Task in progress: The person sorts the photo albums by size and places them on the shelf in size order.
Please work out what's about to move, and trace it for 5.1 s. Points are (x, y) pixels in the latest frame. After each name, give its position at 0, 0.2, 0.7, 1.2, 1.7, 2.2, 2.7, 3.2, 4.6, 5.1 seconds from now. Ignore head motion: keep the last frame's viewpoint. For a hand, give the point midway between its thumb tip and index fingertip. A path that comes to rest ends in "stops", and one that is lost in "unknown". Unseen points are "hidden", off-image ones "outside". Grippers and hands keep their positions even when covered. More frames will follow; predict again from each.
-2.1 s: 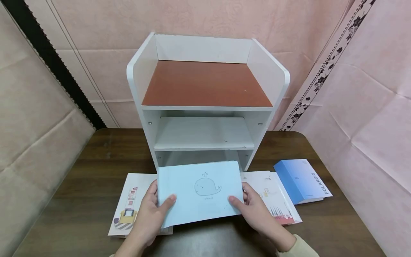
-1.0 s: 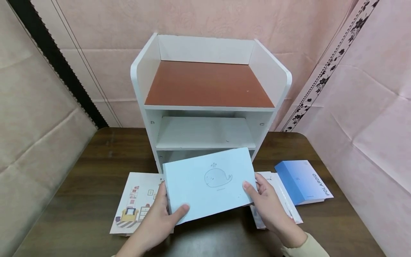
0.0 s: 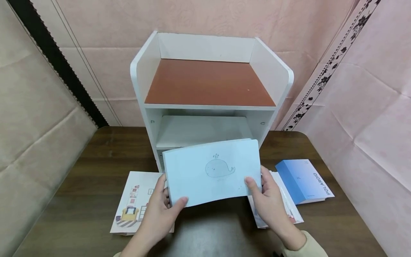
light blue whale photo album: (213, 173) (211, 166) (214, 149) (217, 133) (218, 124) (218, 114) (217, 103) (215, 96) (213, 86) (214, 86)
left hand: (180, 184) (176, 177) (168, 161) (169, 147) (171, 144) (171, 130) (170, 113) (171, 105) (173, 95) (171, 123)
right hand: (247, 172) (247, 170) (252, 163) (255, 154) (261, 144) (264, 132) (259, 120) (250, 113) (243, 107) (244, 134)

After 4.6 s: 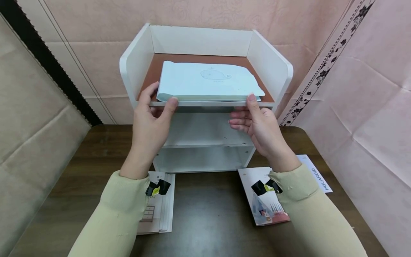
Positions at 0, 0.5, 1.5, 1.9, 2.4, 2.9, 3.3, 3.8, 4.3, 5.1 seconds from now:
white photo album with tent illustration: (265, 196) (265, 196) (265, 196) (265, 196) (262, 196) (260, 198) (257, 199) (252, 196) (250, 197) (243, 209)
left hand: (167, 91) (164, 121) (220, 192) (233, 202) (239, 207) (239, 207) (238, 204) (240, 205) (237, 203) (227, 211)
right hand: (240, 104) (241, 132) (269, 184) (276, 192) (275, 197) (272, 198) (273, 196) (269, 195) (268, 193) (262, 206)

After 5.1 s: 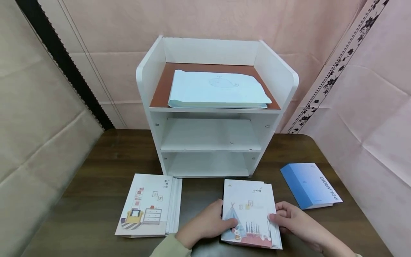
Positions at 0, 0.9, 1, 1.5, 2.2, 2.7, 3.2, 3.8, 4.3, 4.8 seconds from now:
white photo album with tent illustration: (250, 213) (238, 198) (237, 194) (233, 181) (226, 174) (217, 166) (218, 164) (217, 161) (212, 153) (200, 146)
left hand: (234, 215) (219, 198) (219, 194) (213, 184) (204, 179) (196, 171) (198, 171) (198, 172) (195, 168) (187, 162)
right hand: (269, 212) (254, 195) (254, 192) (250, 181) (241, 179) (233, 184) (233, 183) (235, 180) (229, 174) (218, 165)

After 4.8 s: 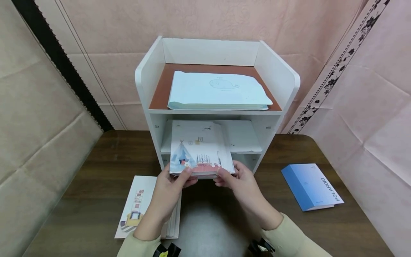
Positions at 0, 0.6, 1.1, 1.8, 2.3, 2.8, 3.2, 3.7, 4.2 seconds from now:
white photo album with tent illustration: (200, 148) (192, 143) (189, 139) stops
left hand: (187, 164) (180, 159) (176, 154) (176, 151) (175, 154) (174, 168) (166, 180) (153, 186) (142, 189)
right hand: (218, 167) (209, 160) (204, 157) (201, 155) (203, 156) (199, 170) (192, 183) (189, 191) (185, 196)

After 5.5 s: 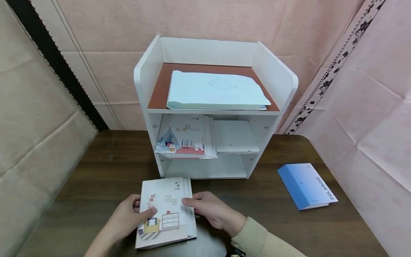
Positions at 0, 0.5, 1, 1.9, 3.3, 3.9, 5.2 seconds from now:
white photo album with armchair and dresser illustration: (166, 212) (190, 212) (208, 210) (231, 197) (230, 182) (225, 169) (232, 158)
left hand: (151, 205) (172, 206) (188, 206) (209, 196) (213, 191) (208, 180) (217, 174)
right hand: (183, 201) (202, 198) (220, 195) (245, 184) (247, 178) (239, 182) (249, 168)

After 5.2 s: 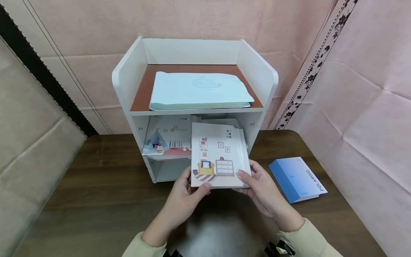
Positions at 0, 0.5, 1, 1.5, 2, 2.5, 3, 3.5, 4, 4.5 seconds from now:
white photo album with armchair and dresser illustration: (219, 156) (221, 155) (222, 152) (222, 144) (220, 138) (219, 132) stops
left hand: (205, 173) (207, 170) (204, 167) (208, 160) (207, 152) (206, 148) (207, 153) (214, 169) (233, 183) (251, 193)
right hand: (238, 165) (238, 165) (238, 166) (238, 158) (236, 152) (235, 148) (237, 152) (258, 165) (279, 164) (302, 165)

